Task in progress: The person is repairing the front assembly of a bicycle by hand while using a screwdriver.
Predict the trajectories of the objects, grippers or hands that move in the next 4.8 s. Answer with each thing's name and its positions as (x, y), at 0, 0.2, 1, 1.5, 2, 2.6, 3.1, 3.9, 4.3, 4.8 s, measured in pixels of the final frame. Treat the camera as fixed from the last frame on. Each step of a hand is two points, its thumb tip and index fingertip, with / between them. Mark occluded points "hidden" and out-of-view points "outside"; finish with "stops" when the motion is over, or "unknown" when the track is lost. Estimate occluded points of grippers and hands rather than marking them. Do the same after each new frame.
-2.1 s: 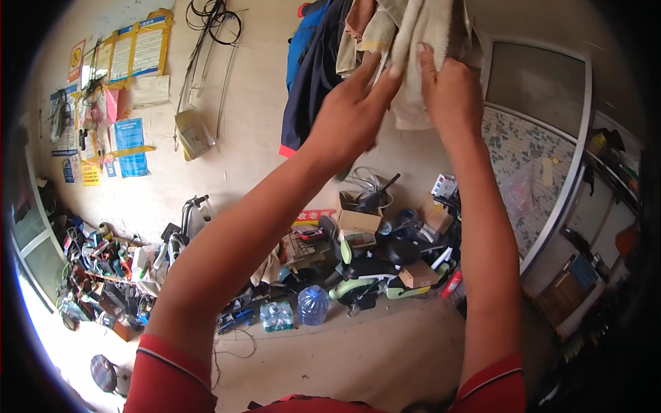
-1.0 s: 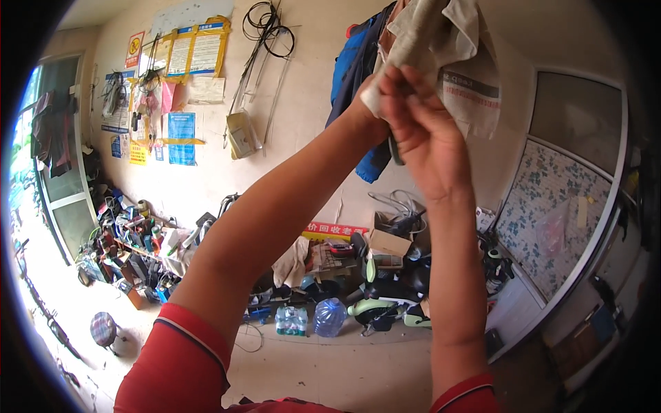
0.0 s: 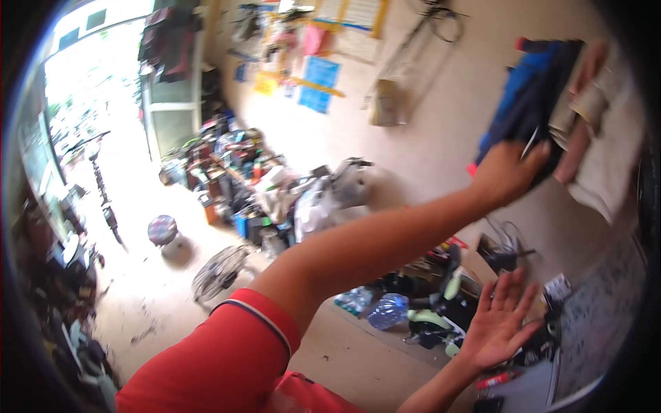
green-handled screwdriver: (529, 146) (438, 191) (192, 283) (163, 244) (131, 223) (106, 207) (100, 200) (97, 181) (112, 177) (130, 227)
left hand: (542, 147)/(524, 174) (356, 236)/(367, 260) (122, 310)/(123, 305) (99, 327)/(102, 329) (92, 292)/(95, 292) (90, 233)/(90, 243) (92, 236)/(95, 237) (103, 219)/(105, 221) (119, 194)/(123, 196) (112, 225)/(114, 225)
right hand: (540, 326)/(536, 280) (390, 293)/(379, 284) (193, 285)/(196, 296) (160, 248)/(164, 251) (127, 228)/(131, 232) (107, 206)/(112, 207) (100, 200)/(105, 202) (101, 176)/(104, 178) (112, 168)/(116, 170) (130, 223)/(132, 223)

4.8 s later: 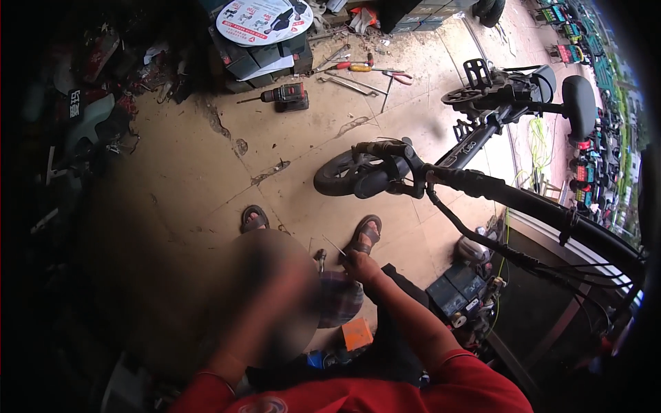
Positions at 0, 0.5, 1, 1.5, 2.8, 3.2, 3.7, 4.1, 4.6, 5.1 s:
green-handled screwdriver: (342, 253) (331, 230) (322, 212) (337, 224) stops
left hand: (306, 270)/(312, 267) (261, 272)/(264, 253) (312, 278)/(326, 269) (363, 208)/(358, 197) (389, 164)/(394, 159) (399, 158)/(395, 150) (388, 169)/(379, 151) (383, 191)/(371, 168) (379, 189)/(370, 166) (397, 156)/(375, 129)
right hand: (344, 265)/(351, 261) (319, 235)/(320, 230) (327, 216)/(328, 215) (348, 195)/(352, 189) (402, 175)/(401, 169) (403, 172)/(402, 170) (402, 175)/(402, 168) (401, 168)/(404, 165) (408, 188)/(411, 194) (382, 188)/(390, 194)

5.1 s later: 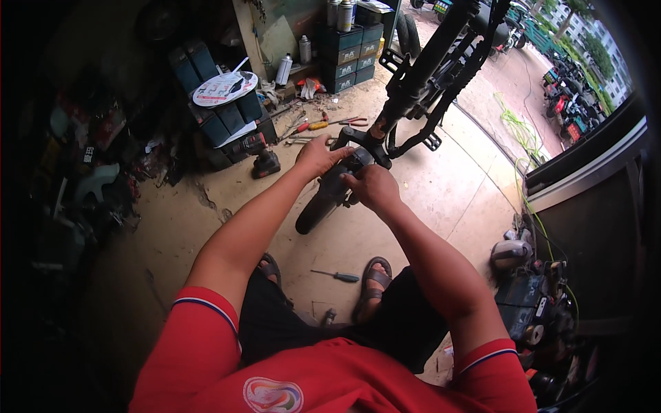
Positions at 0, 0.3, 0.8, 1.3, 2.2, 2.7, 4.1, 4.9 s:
left hand: (350, 149)/(326, 143) (354, 149)/(344, 142) (361, 151)/(348, 144) (362, 152)/(352, 147) (365, 156)/(347, 146) (363, 156)/(349, 145) (345, 196)/(334, 177) (353, 196)/(339, 175)
right hand: (343, 179)/(360, 190) (353, 161)/(368, 165) (352, 166)/(365, 163) (355, 163)/(364, 160) (355, 168)/(369, 164) (355, 167)/(368, 166) (361, 166)/(366, 160) (375, 171)/(375, 163)

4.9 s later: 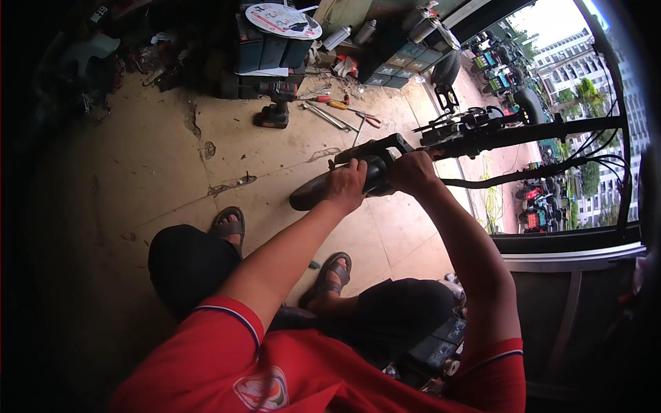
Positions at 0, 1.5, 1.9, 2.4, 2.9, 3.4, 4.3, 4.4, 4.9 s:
right hand: (396, 182)/(397, 174) (391, 178)/(392, 184) (389, 189)/(399, 176) (391, 181)/(394, 184) (382, 186)/(387, 185) (387, 182)/(392, 186) (393, 189)/(395, 190) (391, 188)/(393, 189) (398, 186)/(396, 186)

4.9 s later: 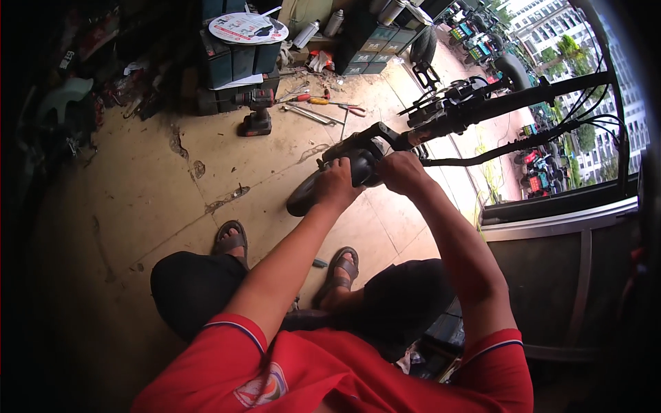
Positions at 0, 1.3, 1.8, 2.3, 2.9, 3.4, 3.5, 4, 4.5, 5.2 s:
black folding bicycle: (430, 130) (423, 130) (421, 128) (396, 126) (399, 124) (396, 123) (397, 123) (397, 122) (392, 123) (404, 124)
left hand: (365, 188)/(347, 166) (359, 188)/(344, 164) (373, 187)/(349, 152) (372, 172)/(353, 145) (367, 155)/(361, 151) (364, 160)/(353, 167) (366, 161)/(356, 165) (358, 161)/(354, 159) (361, 161)/(352, 163) (358, 158)/(359, 142)
right hand: (390, 174)/(388, 175) (382, 180)/(383, 186) (399, 165)/(393, 165) (391, 162)/(384, 157) (382, 186)/(394, 180) (384, 184)/(395, 178) (384, 184)/(395, 178) (388, 184)/(399, 179) (401, 167)/(394, 160) (401, 166)/(387, 156)

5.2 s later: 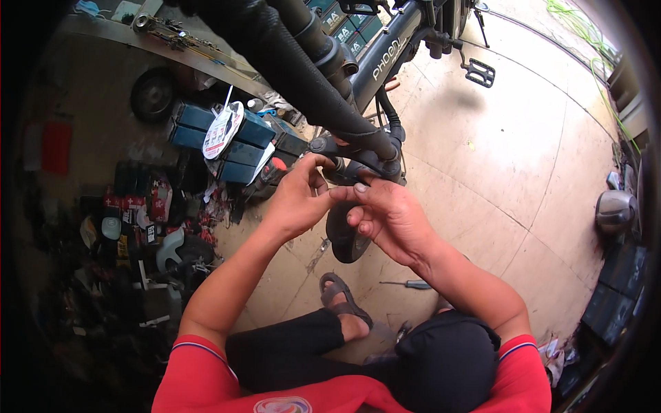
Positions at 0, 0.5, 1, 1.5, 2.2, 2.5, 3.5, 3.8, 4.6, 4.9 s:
left hand: (335, 193)/(328, 172) (341, 186)/(339, 170) (350, 175)/(343, 176) (342, 190)/(328, 167) (340, 205)/(328, 198) (347, 202)/(327, 197) (340, 202)/(333, 199) (340, 195)/(328, 215) (333, 194)/(330, 222) (337, 197)/(328, 212)
right hand: (357, 186)/(346, 178) (370, 172)/(354, 172) (365, 201)/(347, 170) (362, 204)/(358, 176) (379, 196)/(401, 167) (366, 189)/(403, 134) (365, 189)/(406, 137) (365, 190)/(404, 136) (380, 202)/(406, 179) (347, 225)/(359, 239)

